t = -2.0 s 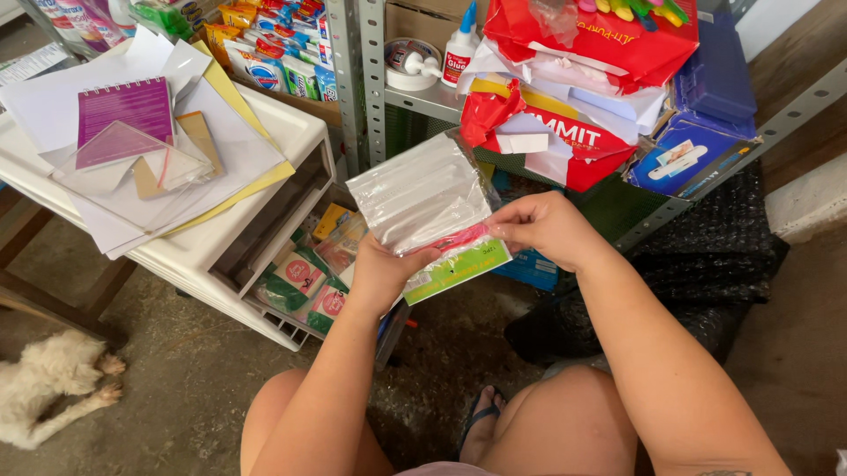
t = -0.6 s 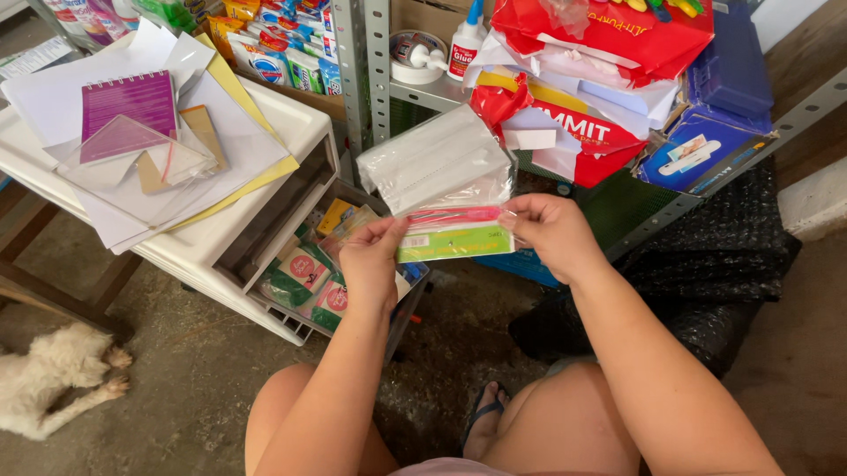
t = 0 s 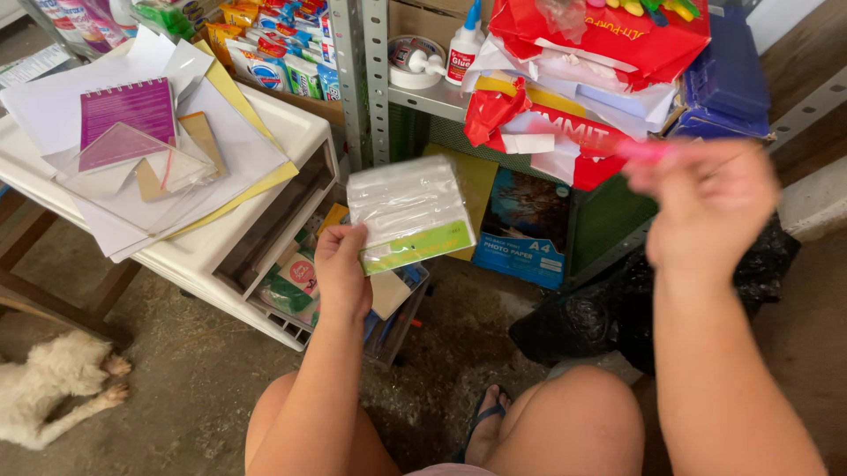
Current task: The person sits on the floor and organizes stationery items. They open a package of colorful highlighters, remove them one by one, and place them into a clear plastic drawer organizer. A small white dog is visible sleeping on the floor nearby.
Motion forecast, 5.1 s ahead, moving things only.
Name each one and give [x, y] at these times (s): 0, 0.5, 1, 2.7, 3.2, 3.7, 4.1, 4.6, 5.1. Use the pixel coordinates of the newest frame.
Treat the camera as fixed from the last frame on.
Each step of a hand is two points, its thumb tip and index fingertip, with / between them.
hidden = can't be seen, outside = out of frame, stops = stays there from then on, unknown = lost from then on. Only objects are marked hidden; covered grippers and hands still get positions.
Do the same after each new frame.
clear plastic package with green label: [410, 214] [409, 238] [420, 250] hidden hidden hidden hidden hidden hidden
pink highlighter: [642, 151] outside outside outside outside outside outside outside outside
left hand: [361, 229]/[353, 237] [364, 241]/[349, 230] [365, 255]/[358, 231] unknown
right hand: [659, 149]/[673, 154] outside [626, 3]/outside [350, 379]/[343, 379] unknown

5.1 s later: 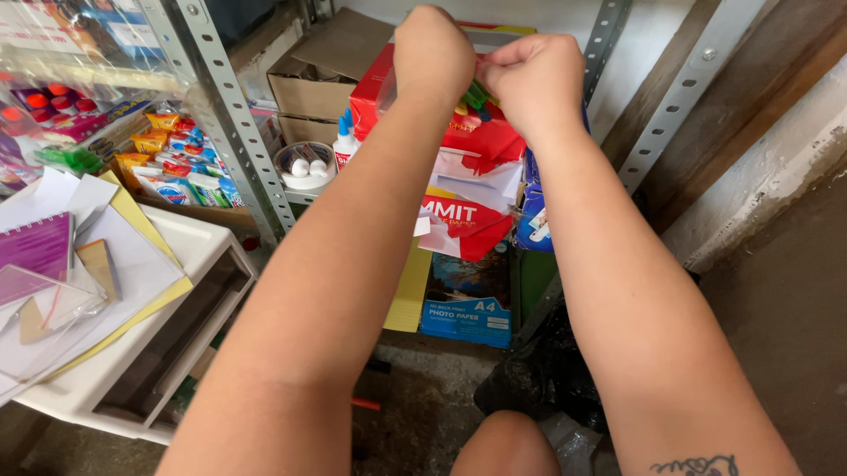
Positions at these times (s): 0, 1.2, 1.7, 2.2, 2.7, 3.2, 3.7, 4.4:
pink highlighter: [482, 58] [305, 347] [296, 346] [304, 358] [312, 361] [314, 363] [313, 363] [306, 347]
left hand: [448, 52]/[459, 44] [289, 331]/[280, 320] [290, 333]/[282, 326] [284, 343]/[285, 337] [288, 339]/[287, 336] [290, 341]/[289, 339] [288, 346]/[289, 348] [288, 328]/[289, 317]
right hand: [472, 65]/[484, 66] [332, 378]/[326, 364] [318, 377]/[318, 376] [321, 379]/[321, 384] [324, 379]/[322, 385] [320, 382]/[324, 390] [320, 384]/[324, 398] [318, 371]/[319, 359]

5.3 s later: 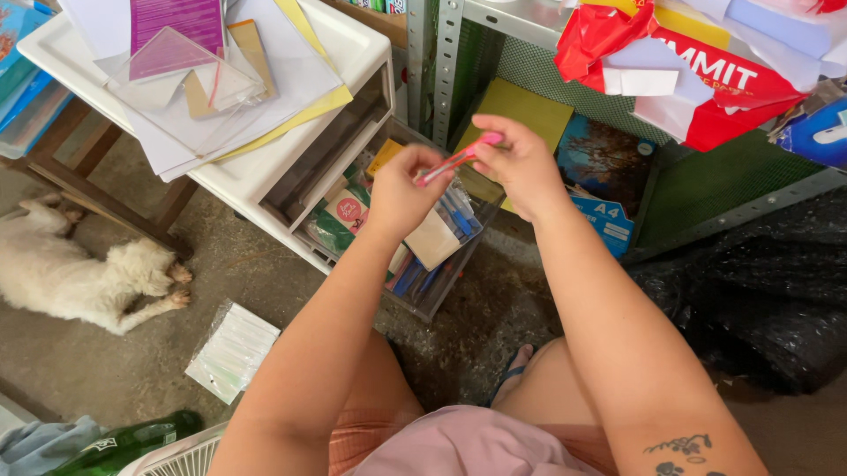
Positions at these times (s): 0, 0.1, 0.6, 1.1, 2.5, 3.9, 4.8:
pink highlighter: [458, 159] [458, 150] [430, 184] [428, 193] [444, 215] hidden [441, 214]
pink highlighter: hidden hidden hidden hidden hidden outside [444, 199]
left hand: [450, 179]/[440, 163] [455, 171]/[444, 136] [427, 177]/[410, 143] [428, 192]/[413, 171] [425, 190]/[414, 192] outside [425, 170]/[416, 159]
right hand: [474, 148]/[477, 118] [458, 154]/[465, 110] [471, 189]/[478, 178] [449, 231]/[447, 226] [440, 233]/[458, 244] outside [458, 233]/[463, 219]

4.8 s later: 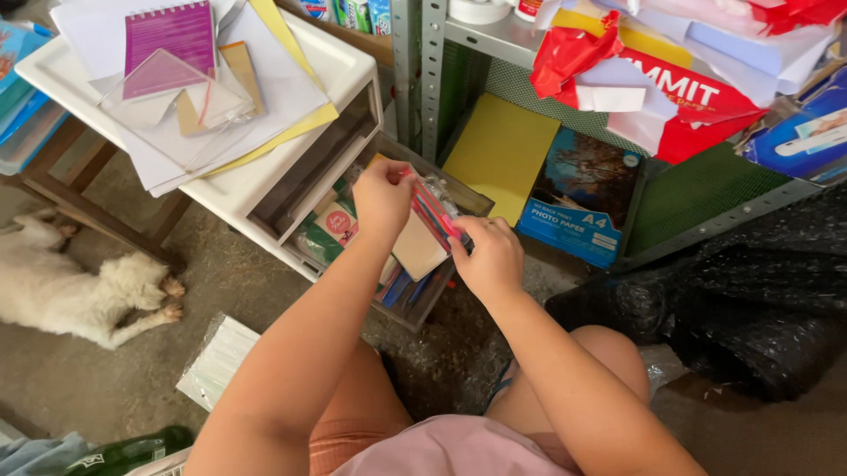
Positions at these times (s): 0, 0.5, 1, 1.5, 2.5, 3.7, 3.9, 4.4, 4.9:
green highlighter: hidden hidden hidden hidden outside outside outside outside [434, 184]
left hand: [416, 180]/[408, 169] [419, 190]/[409, 183] [416, 192]/[413, 187] [416, 187]/[413, 192] [489, 39]/[493, 49] outside outside outside [414, 148]/[405, 138]
right hand: [449, 241]/[453, 227] [438, 249]/[449, 241] [434, 248]/[449, 241] [434, 245]/[453, 242] outside outside outside [769, 5]/outside [460, 225]/[463, 209]

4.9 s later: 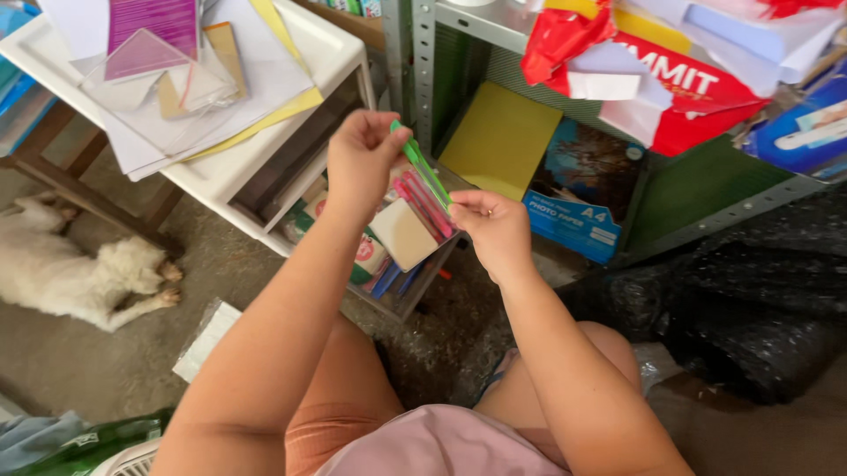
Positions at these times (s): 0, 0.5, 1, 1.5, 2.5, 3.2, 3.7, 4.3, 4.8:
green highlighter: [422, 165] [412, 204] [417, 205] [419, 207] [428, 209] [445, 219] stops
left hand: [404, 129]/[395, 118] [399, 171]/[396, 162] [402, 174]/[403, 172] [395, 181]/[403, 178] [401, 188]/[404, 188] outside outside outside outside
right hand: [452, 210]/[455, 194] [444, 227]/[439, 220] [425, 245]/[429, 236] [417, 242]/[433, 236] [425, 243]/[437, 234] outside outside outside outside

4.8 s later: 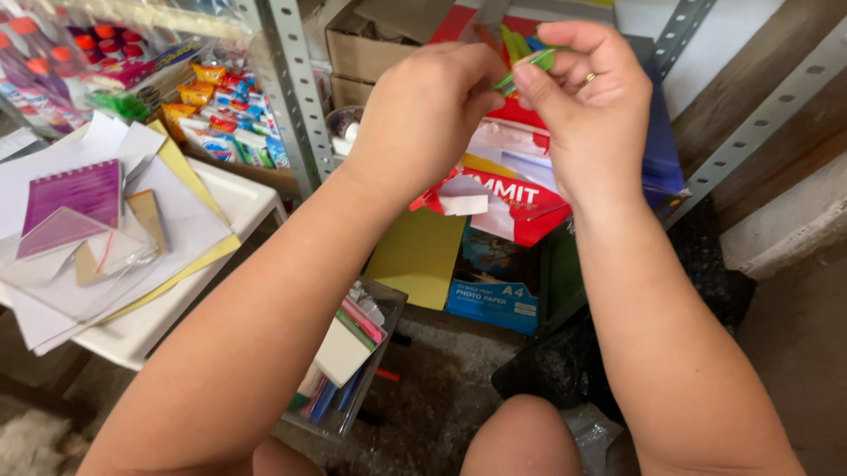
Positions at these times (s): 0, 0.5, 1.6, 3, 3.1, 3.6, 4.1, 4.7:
green highlighter: [524, 71] [332, 272] [344, 306] [350, 310] [351, 314] [347, 313] [349, 337] [349, 337]
red-pink highlighter: [492, 50] [492, 50] [492, 50] [492, 50] [492, 50] [492, 50] [492, 50] [497, 73]
left hand: [489, 101]/[486, 87] [331, 265]/[301, 231] [334, 291]/[323, 281] [343, 299]/[330, 287] [342, 300]/[330, 287] [336, 290]/[326, 276] [397, 142]/[402, 137] [482, 77]/[492, 65]
right hand: [515, 70]/[542, 36] [364, 318]/[359, 296] [357, 346]/[369, 335] [353, 348]/[370, 331] [354, 348]/[370, 332] [359, 335]/[365, 323] [556, 52]/[547, 45] [517, 72]/[497, 66]

